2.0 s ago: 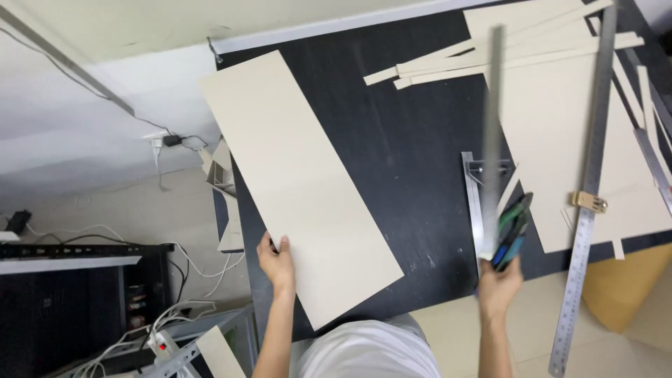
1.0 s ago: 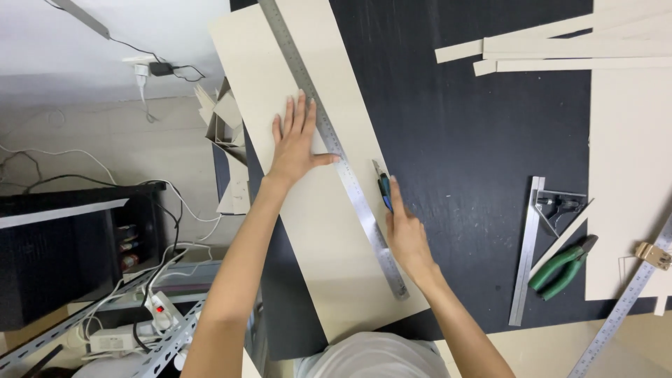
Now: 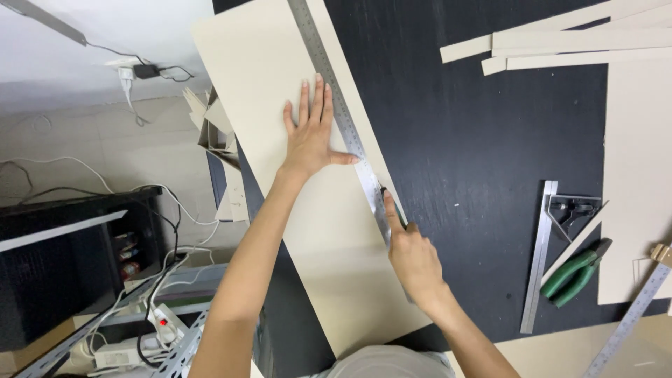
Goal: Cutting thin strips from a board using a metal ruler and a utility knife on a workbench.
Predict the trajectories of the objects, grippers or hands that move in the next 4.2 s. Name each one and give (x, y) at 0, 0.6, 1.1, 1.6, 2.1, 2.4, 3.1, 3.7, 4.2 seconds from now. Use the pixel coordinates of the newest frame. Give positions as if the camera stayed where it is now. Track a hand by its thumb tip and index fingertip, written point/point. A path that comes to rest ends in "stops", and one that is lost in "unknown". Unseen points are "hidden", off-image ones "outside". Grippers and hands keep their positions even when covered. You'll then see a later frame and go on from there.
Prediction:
blue and black utility knife: (395, 210) (392, 209) (392, 130) (312, 7) (386, 202) (386, 137) (331, 60) (325, 14) (308, 1)
right hand: (399, 237)/(388, 199) (406, 243)/(387, 201) (395, 158)/(390, 120) (326, 35)/(312, 1) (405, 231)/(383, 200) (400, 158)/(386, 132) (349, 85)/(332, 63) (336, 40)/outside (319, 21)/outside

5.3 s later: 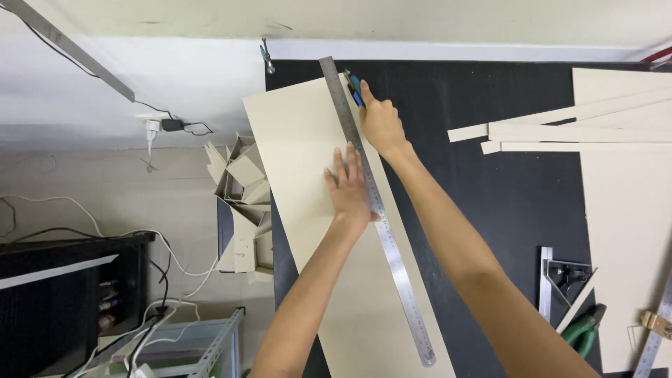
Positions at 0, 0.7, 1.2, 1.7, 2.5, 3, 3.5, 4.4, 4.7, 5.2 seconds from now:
long steel ruler: (376, 208) (377, 206) (380, 213) (404, 310) (409, 324) (422, 326) stops
blue and black utility knife: (356, 92) (366, 135) (419, 274) outside outside outside outside (441, 323) outside (425, 285)
left hand: (375, 221)/(356, 156) (375, 221)/(358, 156) (378, 237)/(365, 172) (409, 344)/(386, 276) (416, 358)/(393, 289) (428, 362)/(410, 291) (427, 362)/(407, 290) (415, 348)/(406, 286) (423, 354)/(406, 286) (421, 353)/(406, 286)
right hand: (363, 110)/(361, 83) (376, 152)/(370, 131) (427, 296)/(421, 266) outside/(481, 367) outside outside outside (443, 358)/(434, 312) outside (432, 311)/(420, 272)

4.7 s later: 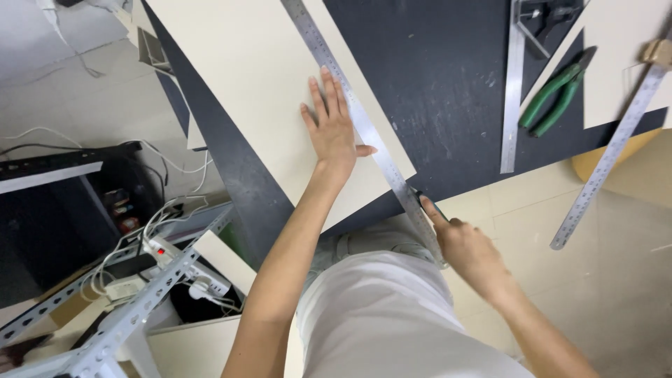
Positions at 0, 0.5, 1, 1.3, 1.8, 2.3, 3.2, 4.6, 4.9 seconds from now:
long steel ruler: (360, 120) (360, 121) (360, 118) (360, 118) (361, 120) (360, 124) (348, 114) (349, 101) (352, 105)
blue and black utility knife: (428, 206) (341, 57) (423, 204) (336, 45) (363, 103) (412, 115) outside outside outside
left hand: (374, 153)/(334, 79) (371, 153)/(334, 79) (375, 154)/(336, 79) (373, 154)/(335, 79) (372, 155)/(337, 84) (370, 155)/(334, 84) (358, 139)/(316, 63) (365, 139)/(325, 61) (365, 139)/(323, 61)
right hand: (458, 240)/(425, 200) (354, 87)/(333, 45) (459, 232)/(425, 197) (345, 69)/(337, 25) (379, 131)/(356, 99) (413, 137)/(414, 102) (306, 12)/outside outside outside

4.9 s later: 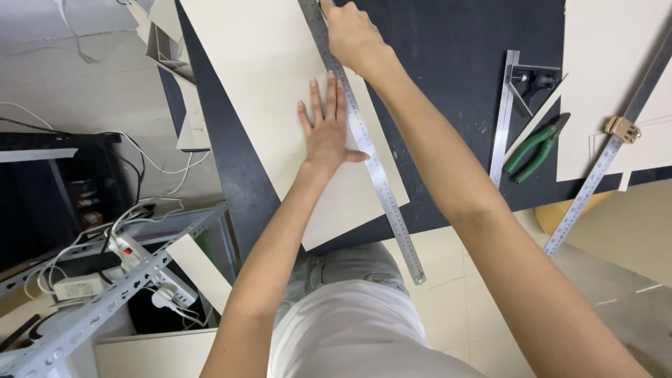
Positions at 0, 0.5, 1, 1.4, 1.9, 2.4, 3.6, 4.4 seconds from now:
long beige cardboard panel: (286, 82) (286, 82) (286, 82) (286, 82) (286, 82) (289, 90) (298, 90) (284, 46)
long steel ruler: (359, 128) (355, 127) (353, 124) (342, 185) (343, 157) (387, 158) (389, 114) (301, 13)
blue and black utility knife: (327, 11) (370, 117) (415, 119) (437, 111) (402, 205) (447, 211) (427, 173) (349, 72)
long thin cardboard strip: hidden hidden (348, 68) (366, 36) (451, 70) stops
left hand: (366, 161)/(338, 83) (363, 162)/(335, 83) (364, 164)/(334, 86) (351, 204)/(304, 143) (309, 155)/(277, 129) (258, 132)/(254, 121) (292, 57)/(280, 11) (313, 44)/outside
right hand: (346, 30)/outside (379, 148)/(360, 104) (405, 151)/(424, 142) (409, 139)/(432, 127) (390, 235)/(411, 221) (421, 227)/(435, 214) (407, 190)/(416, 170) (359, 98)/(352, 62)

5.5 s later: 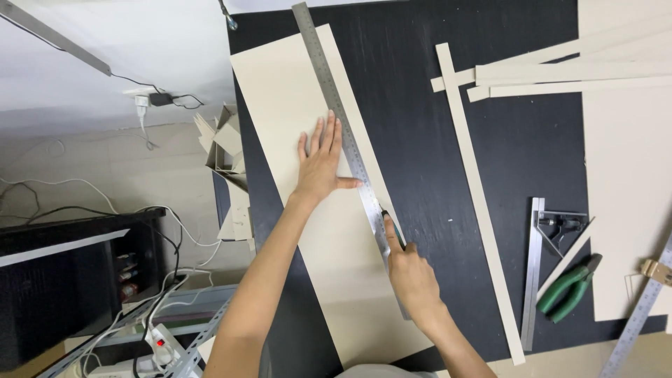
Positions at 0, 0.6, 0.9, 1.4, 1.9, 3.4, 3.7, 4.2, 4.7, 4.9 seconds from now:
long steel ruler: (354, 163) (356, 163) (356, 162) (363, 173) (356, 160) (357, 164) (359, 172) (356, 168) (360, 169) (361, 179)
blue and black utility knife: (394, 229) (394, 228) (394, 227) (340, 56) (332, 60) (390, 229) (371, 128) (324, 41) (391, 225) (403, 202)
right hand: (397, 256)/(389, 220) (396, 254)/(390, 220) (394, 253)/(389, 219) (346, 80)/(342, 47) (344, 79)/(332, 56) (421, 261)/(390, 223) (382, 143)/(371, 126) (331, 56)/(322, 36) (404, 242)/(392, 215) (393, 193)/(383, 179)

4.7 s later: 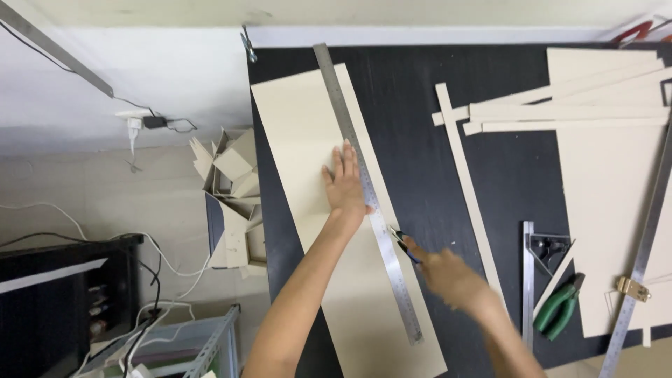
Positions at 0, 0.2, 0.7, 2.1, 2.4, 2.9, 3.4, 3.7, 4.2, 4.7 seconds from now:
long steel ruler: (369, 194) (371, 203) (366, 200) (367, 213) (369, 301) (369, 281) (395, 312) (395, 311) (399, 305) (404, 286)
blue and black utility knife: (405, 247) (420, 224) (347, 80) (471, 287) (451, 313) (446, 278) (450, 369) (448, 372) stops
left hand: (370, 215)/(353, 150) (367, 216)/(355, 156) (368, 214)/(352, 154) (367, 238)/(349, 175) (377, 325)/(340, 268) (375, 303)/(344, 249) (404, 345)/(381, 283) (405, 344)/(382, 284) (406, 333)/(386, 274) (408, 321)/(392, 261)
right hand: (420, 263)/(405, 237) (412, 216)/(399, 202) (357, 95)/(356, 71) (472, 293)/(459, 300) (444, 320)/(439, 317) (442, 281)/(434, 281) outside/(456, 360) outside/(448, 367) outside/(445, 363) outside/(445, 369)

